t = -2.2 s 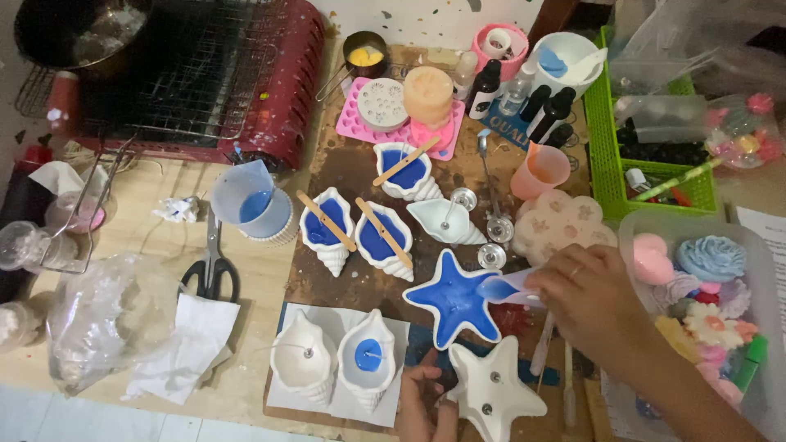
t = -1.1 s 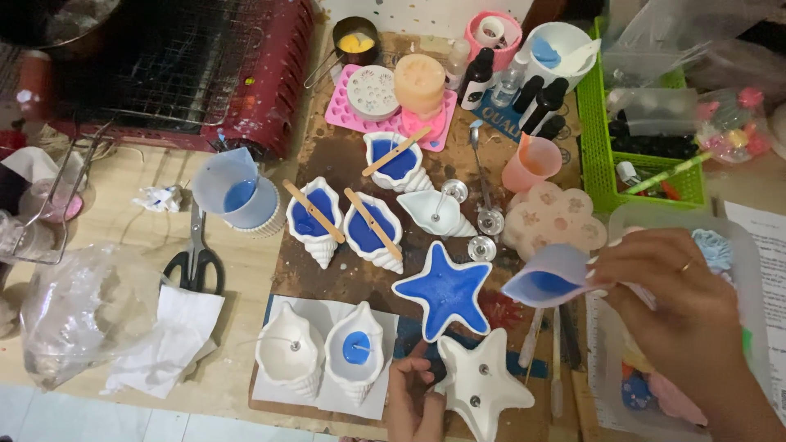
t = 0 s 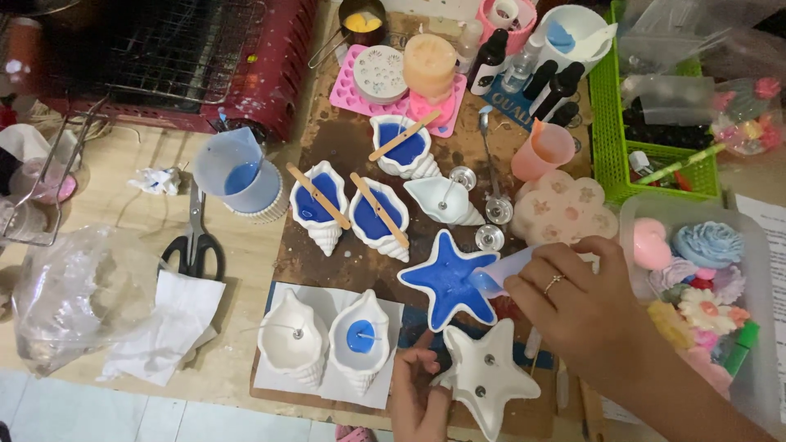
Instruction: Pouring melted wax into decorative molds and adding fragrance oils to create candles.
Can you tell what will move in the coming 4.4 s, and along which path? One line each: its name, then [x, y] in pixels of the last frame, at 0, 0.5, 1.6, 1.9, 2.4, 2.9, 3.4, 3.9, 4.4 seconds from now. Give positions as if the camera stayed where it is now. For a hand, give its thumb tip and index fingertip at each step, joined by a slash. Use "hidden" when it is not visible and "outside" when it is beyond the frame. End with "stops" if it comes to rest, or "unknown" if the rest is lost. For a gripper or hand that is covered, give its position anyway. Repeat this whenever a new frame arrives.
small translucent pouring cup: [504, 273] [518, 274] [573, 262] [590, 317] [571, 382] [528, 384] [505, 376] [511, 348] [509, 355]
left hand: [439, 391]/[431, 360] [440, 391]/[430, 361] [433, 395]/[426, 364] [428, 404]/[422, 372] [424, 413]/[418, 395] [431, 438]/[421, 420] outside/[424, 436] outside/[429, 438] outside/[437, 441]
right hand: [529, 308]/[512, 283] [565, 278]/[558, 262] [645, 267]/[642, 250] [657, 338]/[667, 313] [624, 401]/[629, 384] [567, 414]/[545, 384] [535, 410]/[513, 381] [550, 387]/[529, 356] [546, 394]/[511, 364]

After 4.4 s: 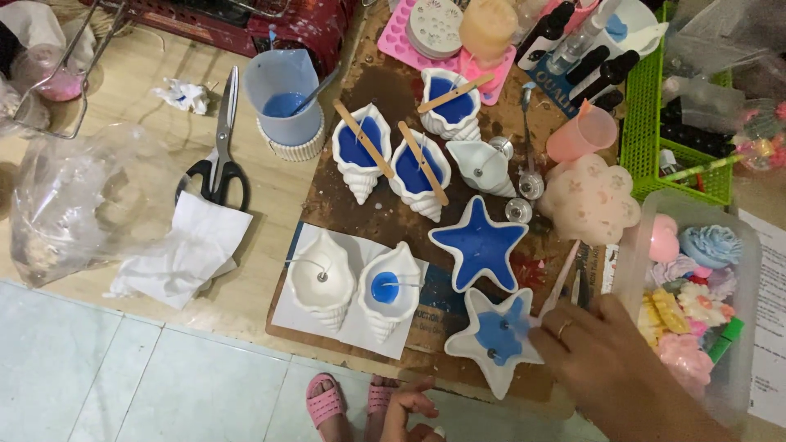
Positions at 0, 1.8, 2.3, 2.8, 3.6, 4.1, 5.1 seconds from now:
small translucent pouring cup: [531, 324] [559, 353] [528, 344] [453, 315] [277, 180] stops
large translucent measuring pitcher: [284, 97] [284, 97] [284, 97] [284, 97] [310, 110] [326, 139] [323, 148]
right hand: [561, 364]/[529, 334] [587, 363]/[586, 345] [552, 339]/[558, 321] [488, 315]/[488, 297] [324, 245]/[341, 217] [350, 190]/[352, 178] [419, 288]/[435, 262]

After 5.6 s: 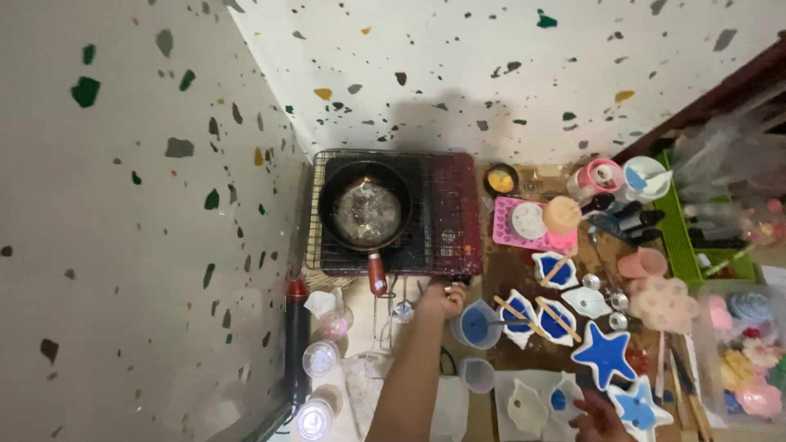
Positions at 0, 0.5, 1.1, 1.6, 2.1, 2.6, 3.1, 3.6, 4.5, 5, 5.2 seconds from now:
black saucepan with wooden handle: [366, 206] [366, 206] [365, 201] [368, 199] [373, 189] [367, 188] [368, 208] [383, 210] stops
long metal stirring spoon: [504, 323] [504, 323] [504, 323] [504, 323] [504, 323] [504, 323] [504, 323] [502, 326] [490, 335] stops
left hand: [451, 272]/[454, 278] [454, 282]/[458, 283] [468, 292]/[475, 292] [468, 287]/[466, 284] [467, 282]/[455, 273] [469, 283]/[445, 272] [444, 301]/[420, 282] [462, 350]/[452, 312] [454, 338]/[442, 307] stops
right hand: [582, 414]/[587, 391] [497, 361]/[496, 341] [365, 279]/[373, 280] [369, 278]/[378, 278] [385, 263]/[396, 266] [385, 261]/[395, 264] [385, 297]/[398, 285] [503, 331]/[502, 321] [488, 336]/[485, 328] [488, 331]/[490, 327] [491, 331]/[491, 329]

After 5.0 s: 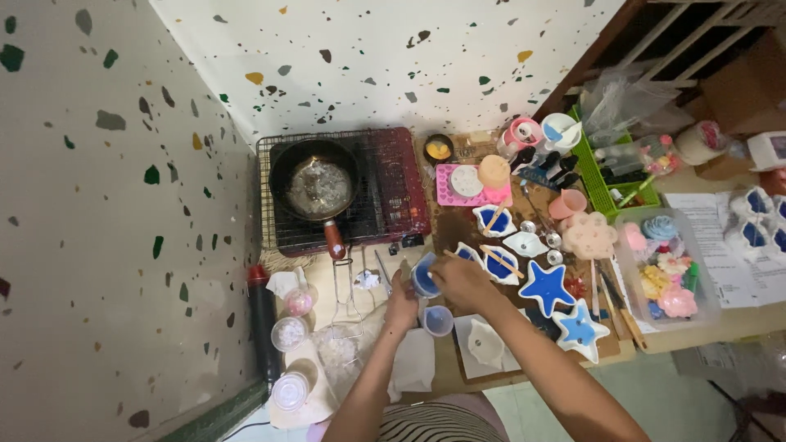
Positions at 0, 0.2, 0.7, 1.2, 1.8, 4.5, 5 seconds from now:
long metal stirring spoon: [431, 273] [432, 272] [425, 271] [444, 290] [462, 317] [558, 210] [557, 203]
left hand: [410, 294]/[397, 269] [412, 292]/[396, 267] [412, 290]/[395, 266] [408, 292]/[394, 274] [412, 323]/[412, 313] unknown
right hand: [432, 275]/[434, 272] [435, 274]/[436, 273] [430, 275]/[425, 270] [453, 301]/[445, 287] [476, 348]/[468, 329] [585, 224]/[588, 214] [419, 298]/[435, 266]

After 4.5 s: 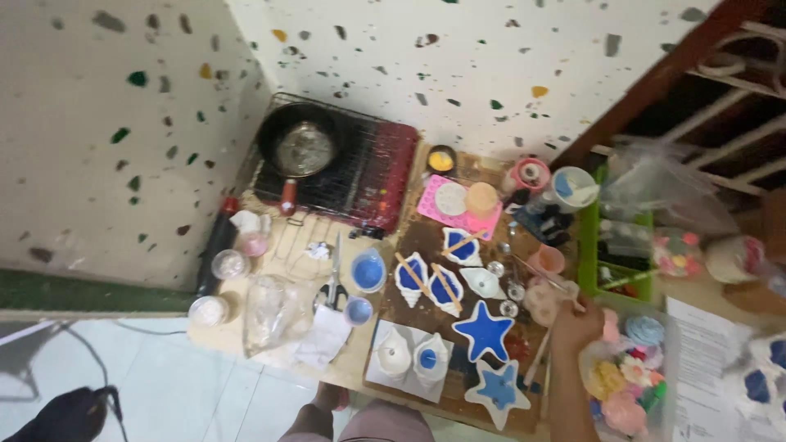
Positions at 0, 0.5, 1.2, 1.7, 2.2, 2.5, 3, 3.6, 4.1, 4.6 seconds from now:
large translucent measuring pitcher: [367, 270] [369, 273] [369, 272] [372, 258] [378, 270] [377, 266] [375, 255] [442, 382] [466, 413] [457, 393]
right hand: [561, 299]/[569, 291] [359, 294]/[386, 271] [371, 291]/[384, 289] [386, 286]/[391, 280] [387, 290]/[391, 284] [387, 287]/[391, 282] [399, 285]/[403, 279] [476, 410]/[483, 401] outside/[499, 432] [483, 423]/[484, 403]

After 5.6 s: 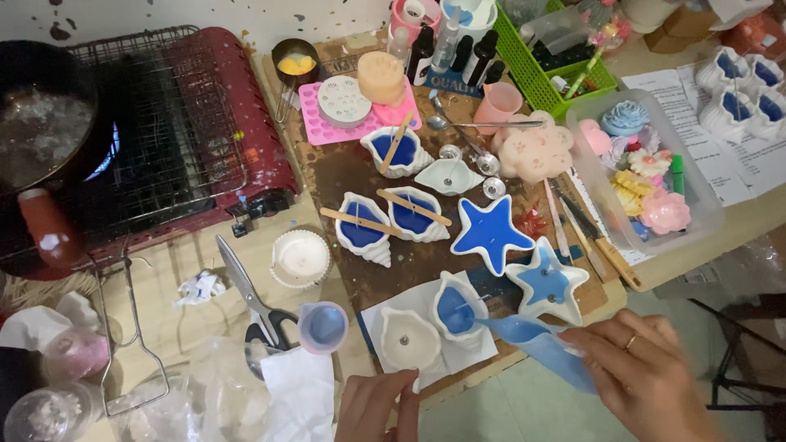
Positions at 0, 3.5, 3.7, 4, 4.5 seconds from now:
large translucent measuring pitcher: [547, 350] [535, 415] [549, 418] [532, 409] [516, 391]
right hand: [586, 358]/[569, 333] [588, 441]/[585, 421] outside/[608, 421] [630, 429]/[619, 406] [561, 421]/[544, 392]

